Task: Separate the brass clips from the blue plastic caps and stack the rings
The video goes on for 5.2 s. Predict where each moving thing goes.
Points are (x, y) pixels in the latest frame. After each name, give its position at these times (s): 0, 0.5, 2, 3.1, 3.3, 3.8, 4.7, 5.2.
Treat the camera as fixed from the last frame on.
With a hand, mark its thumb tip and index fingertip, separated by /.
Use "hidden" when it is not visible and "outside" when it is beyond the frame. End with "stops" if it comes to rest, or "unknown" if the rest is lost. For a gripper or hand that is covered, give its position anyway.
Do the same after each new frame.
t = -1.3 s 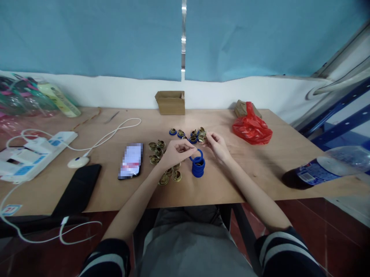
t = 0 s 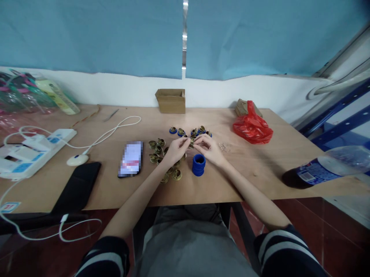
brass clip: (193, 142) (196, 144) (194, 146) (180, 137) (179, 137) (168, 134) (175, 146) (175, 145)
left hand: (193, 139)/(193, 142) (196, 145)/(196, 142) (196, 151)/(199, 141) (181, 142)/(181, 132) (181, 141)/(180, 134) (172, 136)/(171, 131) (179, 147)/(177, 148) (178, 145)/(177, 148)
right hand: (193, 145)/(196, 146) (196, 144)/(198, 143) (194, 146)/(201, 151) (202, 140)/(200, 143) (204, 140)/(200, 139) (208, 137)/(206, 139) (221, 143)/(218, 143) (218, 140)/(214, 139)

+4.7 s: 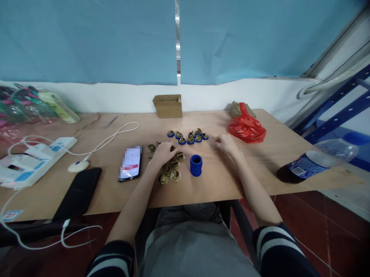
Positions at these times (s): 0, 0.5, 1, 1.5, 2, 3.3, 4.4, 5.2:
brass clip: (190, 139) (190, 139) (190, 139) (191, 138) (188, 142) (189, 144) (187, 140) (194, 133)
left hand: (177, 149)/(176, 150) (176, 147)/(175, 150) (178, 147)/(177, 149) (186, 141)/(188, 142) (191, 144)/(191, 138) (192, 147)/(191, 139) (191, 146)/(189, 139) (189, 138)/(190, 134)
right hand: (218, 143)/(215, 144) (214, 141)/(211, 140) (194, 140)/(188, 137) (193, 136)/(193, 138) (190, 140)/(189, 136) (191, 141)/(193, 140) (191, 144)/(192, 144) (194, 137)/(196, 137)

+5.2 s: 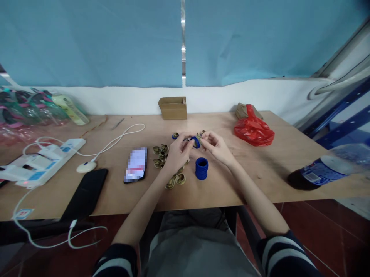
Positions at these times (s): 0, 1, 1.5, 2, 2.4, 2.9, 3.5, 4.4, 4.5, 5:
blue plastic ring: (195, 142) (190, 194) (188, 190) (203, 162) stops
brass clip: (200, 135) (222, 175) (219, 175) (219, 175) (219, 174) (204, 193) (200, 199) (196, 202) (196, 202) (196, 206)
left hand: (194, 141)/(195, 137) (191, 199)/(193, 191) (189, 195)/(192, 187) (209, 167)/(206, 157) (207, 166)/(205, 155) (198, 193)/(205, 189) (195, 198)/(202, 193) (199, 206)/(204, 198) (199, 206)/(204, 199) (199, 212)/(201, 205)
right hand: (200, 140)/(201, 140) (224, 179)/(224, 181) (223, 178)/(223, 181) (223, 177)/(222, 181) (223, 177)/(222, 181) (211, 202)/(202, 199) (200, 211)/(201, 209) (196, 216)/(202, 217) (197, 215)/(202, 218) (201, 214)/(206, 219)

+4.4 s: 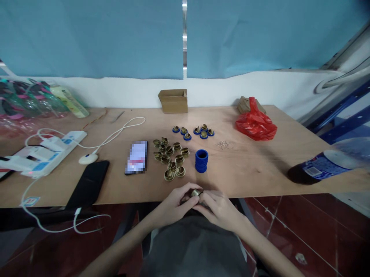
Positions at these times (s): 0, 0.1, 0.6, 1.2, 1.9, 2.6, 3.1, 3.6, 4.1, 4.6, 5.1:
brass clip: (195, 193) (196, 193) (196, 197) (192, 193) (174, 174) (170, 171) stops
blue plastic ring: (203, 136) (203, 136) (203, 136) (203, 136) (203, 136) (204, 133) (191, 192) (192, 185) (192, 187) (194, 190) (195, 192)
brass clip: (203, 134) (203, 134) (203, 134) (203, 134) (203, 134) (205, 129) (191, 192) (191, 188) (192, 191) (193, 193) (194, 194)
left hand: (198, 197)/(203, 190) (198, 197)/(204, 191) (198, 203)/(200, 196) (195, 198)/(198, 192) (175, 180)/(182, 176) (181, 185)/(189, 185) (191, 188)/(200, 185) (194, 191)/(199, 185) (195, 193)/(198, 184) (193, 194)/(198, 187) (191, 194)/(198, 186)
right hand: (196, 206)/(201, 208) (197, 205)/(201, 208) (200, 205)/(205, 210) (209, 197)/(215, 203) (227, 149)/(227, 147) (208, 129)/(207, 131) (199, 190)/(197, 194) (199, 191)/(197, 185) (202, 193)/(199, 188) stops

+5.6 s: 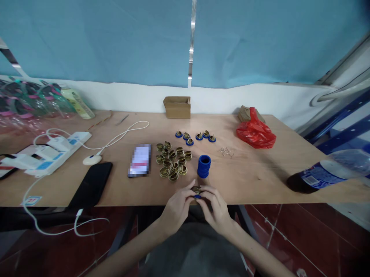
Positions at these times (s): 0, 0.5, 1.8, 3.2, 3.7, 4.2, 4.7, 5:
blue plastic ring: (197, 196) (196, 196) (197, 199) (196, 197) (183, 182) (205, 156) stops
brass clip: (197, 190) (196, 191) (197, 194) (197, 198) (205, 190) stops
left hand: (189, 196)/(194, 194) (187, 196)/(192, 194) (193, 203)/(194, 202) (193, 194)/(192, 193) (179, 178)/(180, 177) (201, 154)/(201, 155) (201, 154)/(201, 155) (202, 158)/(204, 157)
right hand: (202, 199)/(199, 194) (201, 199)/(199, 193) (201, 200)/(201, 197) (205, 193)/(202, 193) (211, 185)/(208, 187) (209, 186)/(207, 189) (209, 186)/(207, 188) (210, 187)/(212, 182)

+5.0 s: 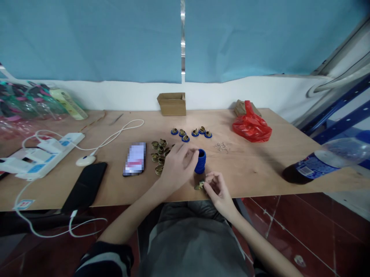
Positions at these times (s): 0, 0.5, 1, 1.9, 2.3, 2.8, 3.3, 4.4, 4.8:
brass clip: (200, 185) (192, 191) (190, 193) (185, 193) (161, 183) (157, 178) stops
blue cap with brass clip: (208, 135) (208, 135) (208, 135) (208, 135) (208, 135) (208, 135) (208, 134) (183, 198) (184, 192)
left hand: (195, 153)/(197, 153) (188, 190)/(191, 188) (190, 193)/(194, 184) (185, 194)/(190, 186) (162, 186)/(165, 178) (160, 180)/(158, 164) (178, 195)/(185, 187) (186, 200)/(190, 191) (182, 196)/(188, 189)
right hand: (205, 182)/(207, 178) (194, 198)/(197, 195) (194, 204)/(189, 203) (204, 193)/(204, 203) (229, 157)/(226, 156) (219, 147)/(217, 141) (208, 134)/(208, 131) (190, 206)/(180, 189) (190, 201)/(188, 186)

